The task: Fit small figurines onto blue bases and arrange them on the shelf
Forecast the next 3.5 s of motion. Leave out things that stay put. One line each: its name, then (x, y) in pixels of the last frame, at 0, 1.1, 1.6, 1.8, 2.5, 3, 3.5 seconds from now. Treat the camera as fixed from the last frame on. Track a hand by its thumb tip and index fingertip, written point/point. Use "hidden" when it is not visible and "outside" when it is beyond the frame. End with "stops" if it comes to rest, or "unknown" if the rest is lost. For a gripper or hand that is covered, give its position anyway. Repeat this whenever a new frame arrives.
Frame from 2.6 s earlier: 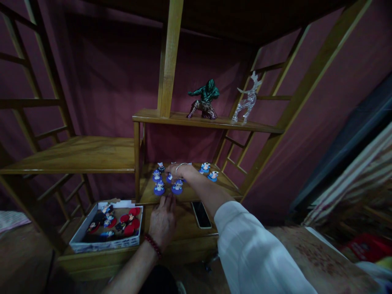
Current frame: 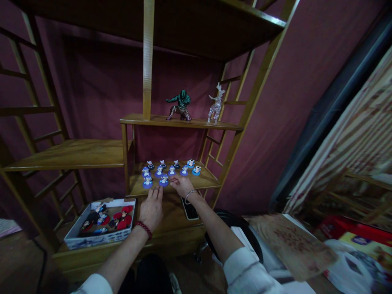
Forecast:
left hand: (157, 204)/(162, 187) (160, 205)/(163, 186) (161, 203)/(163, 186) (160, 202)/(163, 185) (160, 205)/(162, 186) (158, 211)/(161, 189) (154, 220)/(159, 199)
right hand: (172, 184)/(169, 179) (165, 182)/(165, 177) (165, 181)/(166, 182) (165, 182)/(166, 183) (166, 182)/(166, 179) (171, 183)/(170, 181) (156, 201)/(154, 200)

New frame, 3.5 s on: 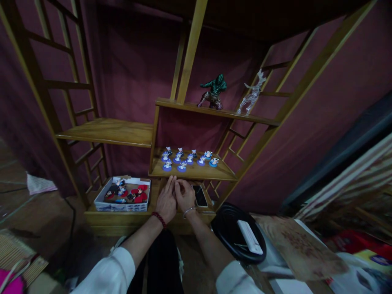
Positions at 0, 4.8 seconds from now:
left hand: (173, 199)/(179, 182) (125, 199)/(123, 200)
right hand: (178, 184)/(175, 183) (138, 202)/(134, 200)

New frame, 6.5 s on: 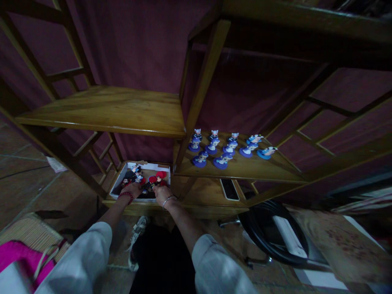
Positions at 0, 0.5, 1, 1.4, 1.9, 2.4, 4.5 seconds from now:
left hand: (143, 191)/(141, 193) (142, 191)/(141, 194) (142, 193)/(141, 196) (143, 192)/(142, 195) (145, 192)/(147, 193) (143, 191)/(144, 192) (155, 192)/(161, 186)

